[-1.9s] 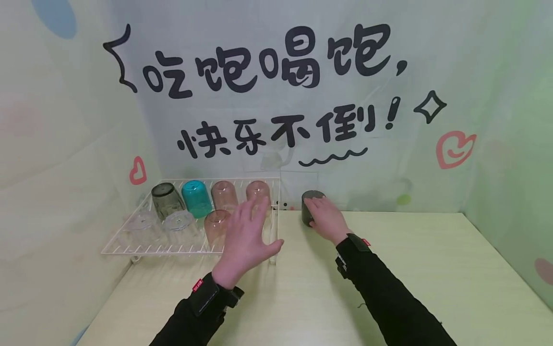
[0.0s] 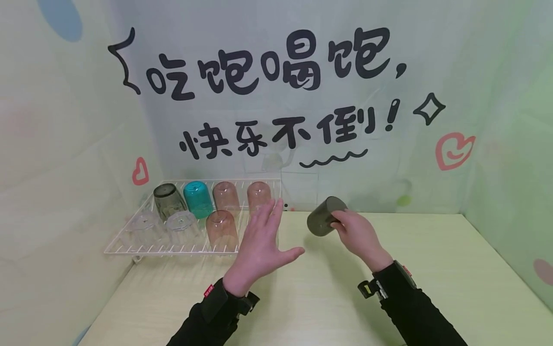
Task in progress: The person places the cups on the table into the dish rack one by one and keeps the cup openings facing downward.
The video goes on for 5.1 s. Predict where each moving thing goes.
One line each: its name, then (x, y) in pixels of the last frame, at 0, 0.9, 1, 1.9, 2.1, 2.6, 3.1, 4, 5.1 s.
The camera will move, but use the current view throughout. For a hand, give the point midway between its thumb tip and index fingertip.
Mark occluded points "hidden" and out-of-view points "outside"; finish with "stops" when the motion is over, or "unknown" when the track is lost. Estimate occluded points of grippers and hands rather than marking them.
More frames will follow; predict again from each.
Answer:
dark gray translucent cup: (326, 216) (325, 208) (325, 207) (316, 205) (313, 207) (308, 212) (307, 211) (292, 208) (269, 213)
left hand: (288, 222) (288, 215) (286, 212) (287, 205) (287, 204) (291, 207) (292, 207) (279, 202) (265, 201)
right hand: (326, 220) (330, 216) (330, 216) (325, 213) (324, 215) (319, 220) (321, 217) (329, 220) (340, 240)

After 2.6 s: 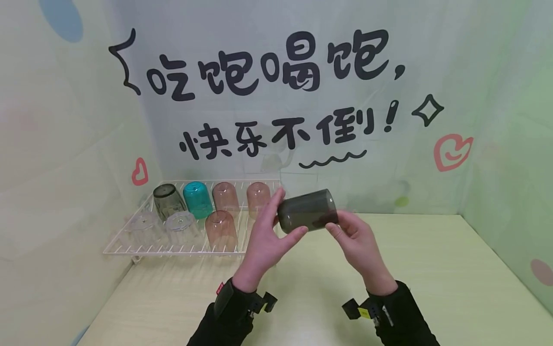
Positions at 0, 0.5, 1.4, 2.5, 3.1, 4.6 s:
dark gray translucent cup: (308, 211) (306, 211) (292, 208) (269, 213) (260, 213) (261, 230)
left hand: (291, 207) (292, 207) (279, 202) (265, 202) (257, 201) (261, 211)
right hand: (318, 220) (320, 217) (329, 220) (340, 240) (341, 250) (340, 259)

